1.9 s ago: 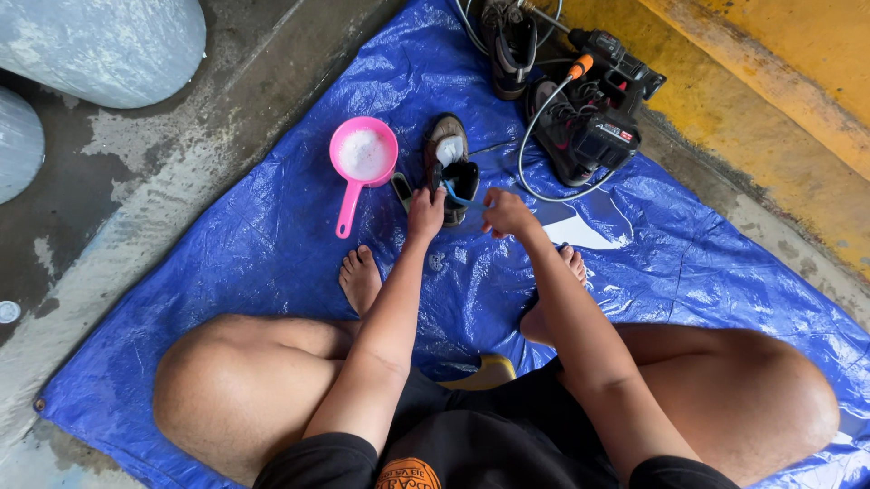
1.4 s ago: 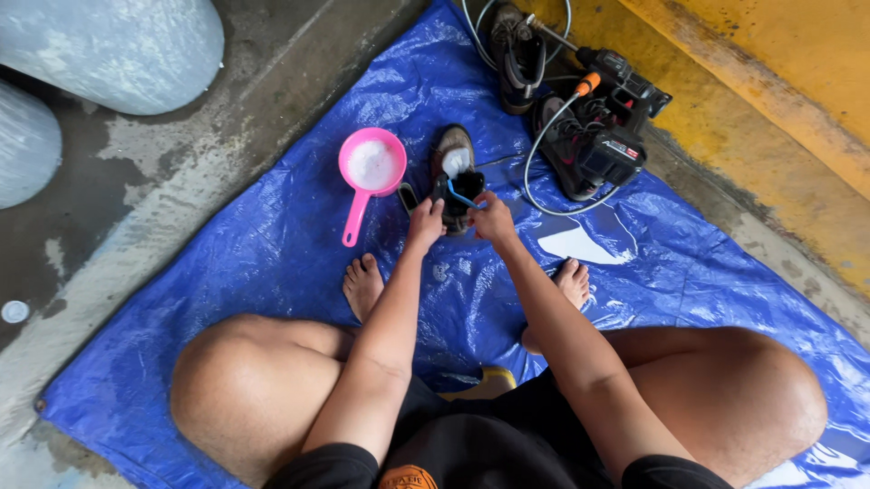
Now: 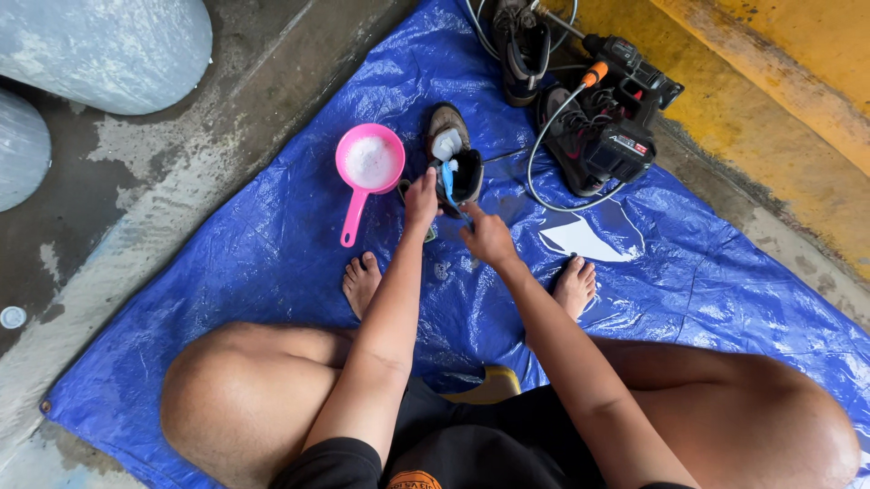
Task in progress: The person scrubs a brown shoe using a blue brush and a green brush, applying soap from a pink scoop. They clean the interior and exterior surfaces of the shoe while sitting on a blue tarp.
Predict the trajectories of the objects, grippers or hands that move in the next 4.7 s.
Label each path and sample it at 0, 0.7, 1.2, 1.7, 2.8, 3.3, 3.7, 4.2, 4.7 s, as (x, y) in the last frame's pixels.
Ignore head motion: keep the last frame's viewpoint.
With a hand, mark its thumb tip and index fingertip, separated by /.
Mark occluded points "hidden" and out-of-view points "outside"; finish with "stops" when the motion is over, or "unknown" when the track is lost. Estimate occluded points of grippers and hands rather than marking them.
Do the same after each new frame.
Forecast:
blue brush: (453, 192) (466, 191) (456, 171) (454, 167) (469, 225) (458, 186) (472, 185) (478, 162) (477, 168)
left hand: (436, 164)/(441, 174) (427, 163)/(429, 160) (433, 163)/(435, 164) (429, 169)/(432, 168) (429, 177)/(431, 171) (437, 174)/(434, 169) (469, 189)/(454, 146) (470, 192)/(458, 155) (476, 200)/(460, 155)
right hand: (459, 235)/(456, 213) (468, 220)/(465, 203) (434, 194)/(438, 168) (427, 197)/(425, 174) (431, 188)/(436, 176) (465, 206)/(460, 177) (474, 211)/(471, 195) (498, 181)/(499, 184) (501, 185)/(504, 191)

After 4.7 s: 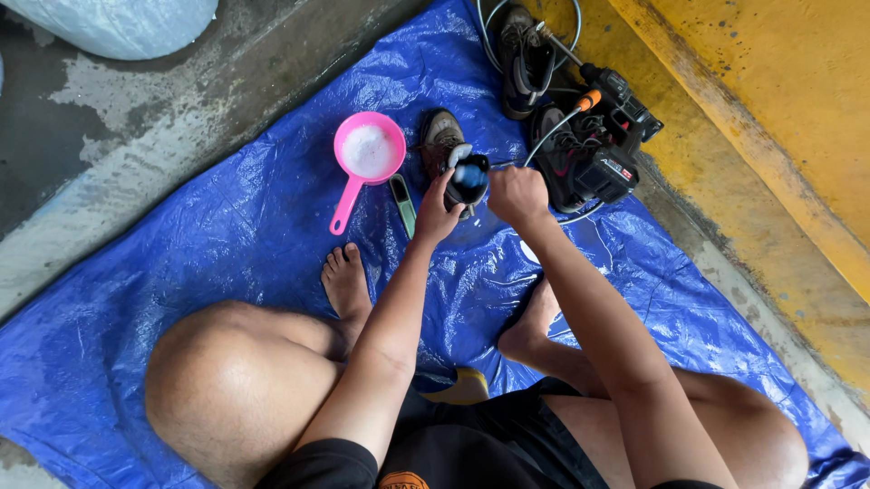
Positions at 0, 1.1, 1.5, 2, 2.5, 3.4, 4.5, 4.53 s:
blue brush: (477, 174) (476, 203) (468, 204) (466, 203) (473, 209) (467, 198) (484, 184) (485, 179)
left hand: (472, 205)/(462, 159) (470, 203)/(469, 160) (458, 198)/(457, 155) (465, 197)/(448, 164) (451, 169)/(447, 170) (442, 162)/(443, 165) (475, 219)/(462, 151) (475, 218)/(462, 151)
right hand: (498, 193)/(500, 200) (497, 220)/(492, 223) (486, 227)/(481, 231) (482, 229)/(479, 224) (495, 234)/(491, 228) (485, 220)/(480, 208) (504, 186)/(507, 192) (505, 186)/(507, 193)

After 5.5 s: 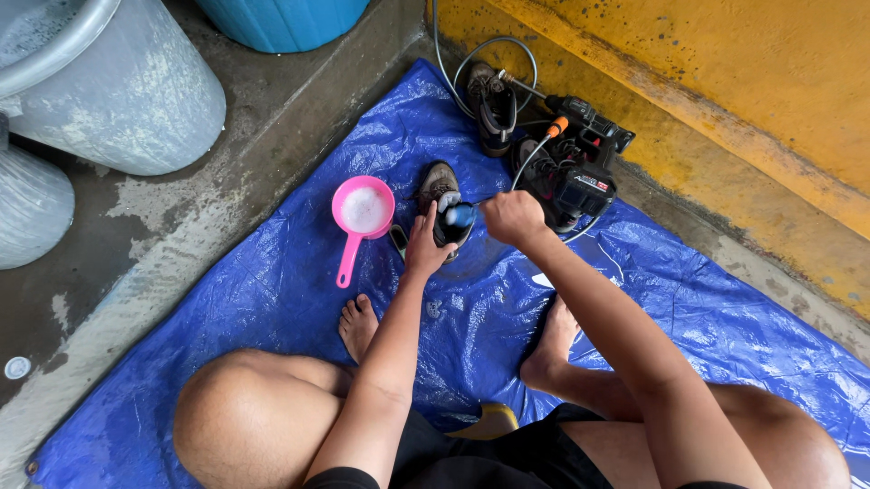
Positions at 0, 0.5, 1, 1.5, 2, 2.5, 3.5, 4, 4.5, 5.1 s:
blue brush: (468, 213) (467, 212) (466, 221) (455, 229) (451, 215) (416, 216) (413, 237) stops
green brush: (400, 242) (400, 242) (400, 242) (400, 242) (400, 242) (400, 242) (384, 216) (371, 225) (385, 227) (381, 225)
left hand: (464, 252)/(438, 197) (463, 250)/(437, 195) (464, 249)/(435, 194) (455, 249)/(425, 197) (444, 223)/(432, 198) (421, 209)/(414, 203) (409, 229)/(399, 224) (422, 227)/(417, 214) (409, 209)/(409, 205) (411, 213)/(410, 213)
right hand: (492, 220)/(496, 227) (487, 219)/(491, 225) (490, 231)/(494, 233) (468, 246)/(469, 238) (456, 232)/(460, 223) (416, 260)/(414, 238) (405, 258)/(411, 244) (414, 249)/(409, 237) (426, 248)/(422, 236) (426, 243)/(423, 227)

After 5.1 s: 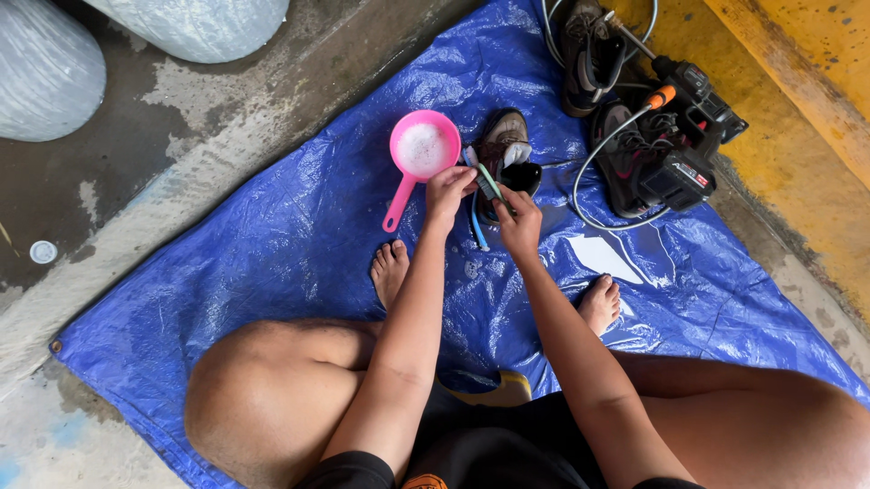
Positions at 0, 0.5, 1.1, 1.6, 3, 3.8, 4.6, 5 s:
brown shoe: (507, 162) (507, 162) (507, 162) (511, 154) (537, 164) (542, 167) (539, 162) (525, 167)
green brush: (491, 186) (430, 142) (430, 132) (582, 136) (588, 194) (632, 198) (620, 187) (592, 184)
left hand: (486, 164)/(481, 162) (433, 169)/(453, 178) (437, 162)/(437, 185) (545, 200)/(527, 159) (546, 228)/(561, 179) (545, 225)/(566, 176) (543, 200)/(548, 158) (524, 172)/(525, 158)
right hand: (493, 200)/(494, 182) (441, 169)/(435, 157) (432, 161)/(434, 161) (545, 162)/(556, 162) (553, 216)/(557, 206) (576, 224)/(587, 203) (566, 209)/(578, 191) (538, 214)/(554, 203)

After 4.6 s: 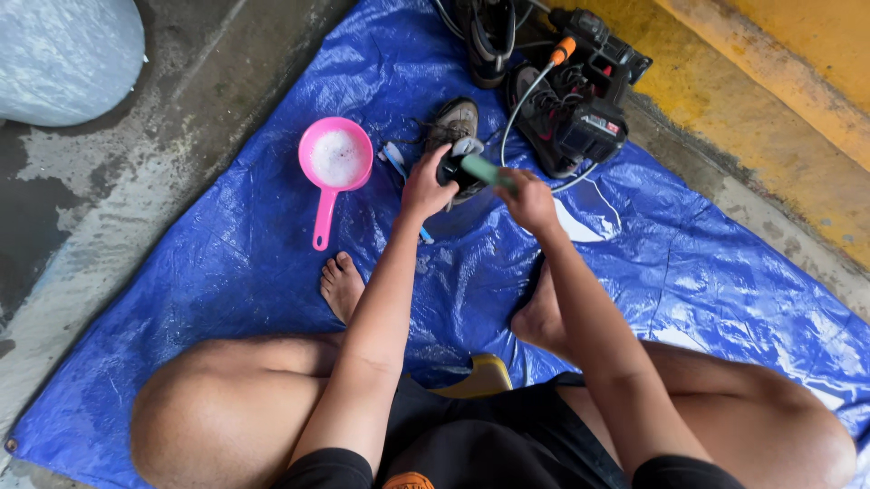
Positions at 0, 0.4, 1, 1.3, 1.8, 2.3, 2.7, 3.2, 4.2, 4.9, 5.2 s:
brown shoe: (455, 148) (444, 156) (444, 158) stops
green brush: (487, 173) (466, 178) (436, 177) (435, 187) (449, 167) (432, 189) (439, 161) (435, 163) (432, 167) (437, 189) (429, 187)
left hand: (461, 188)/(457, 144) (437, 164)/(435, 149) (426, 161)/(424, 169) (424, 165)/(427, 168) (421, 162)/(423, 165) (415, 162)/(419, 163) (415, 161)/(420, 161) (414, 159)/(419, 155) (425, 170)/(426, 160) (427, 163)/(428, 160) (425, 157)/(432, 164)
right hand: (486, 192)/(494, 170) (462, 202)/(476, 187) (432, 191)/(442, 174) (431, 207)/(442, 188) (440, 181)/(455, 166) (430, 210)/(437, 191) (427, 172)/(438, 169) (426, 170)/(429, 178) (425, 184)/(441, 171) (437, 212)/(441, 191) (428, 212)/(433, 194)

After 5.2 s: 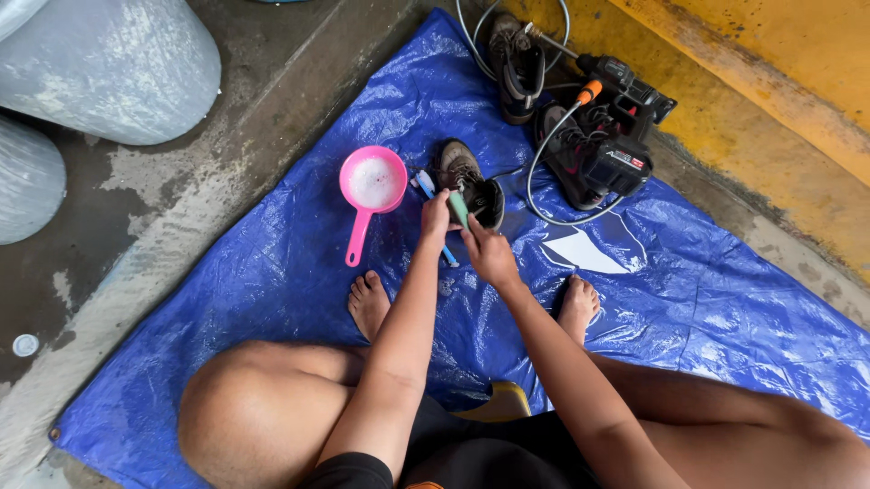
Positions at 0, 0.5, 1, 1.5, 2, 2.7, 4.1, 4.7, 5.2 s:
brown shoe: (468, 186) (470, 186) (474, 184) (473, 186) (473, 183) (471, 182) (477, 196) (477, 206) (479, 210)
green brush: (459, 211) (487, 222) (489, 226) (492, 210) (489, 213) (489, 200) (503, 183) (496, 184) (483, 196)
left hand: (456, 183)/(462, 190) (463, 190)/(460, 195) (488, 204)/(474, 190) (487, 207)/(472, 189) (485, 204)/(470, 190) (482, 203)/(466, 189) (458, 189)/(458, 189) (449, 191)/(448, 191) (459, 203)/(462, 201)
right hand: (457, 234)/(463, 217) (491, 239)/(493, 230) (495, 241)/(492, 229) (496, 227)/(492, 215) (495, 228)/(487, 218) (496, 220)/(490, 203) (499, 202)/(501, 183) (498, 200)/(493, 183) (480, 214)/(485, 199)

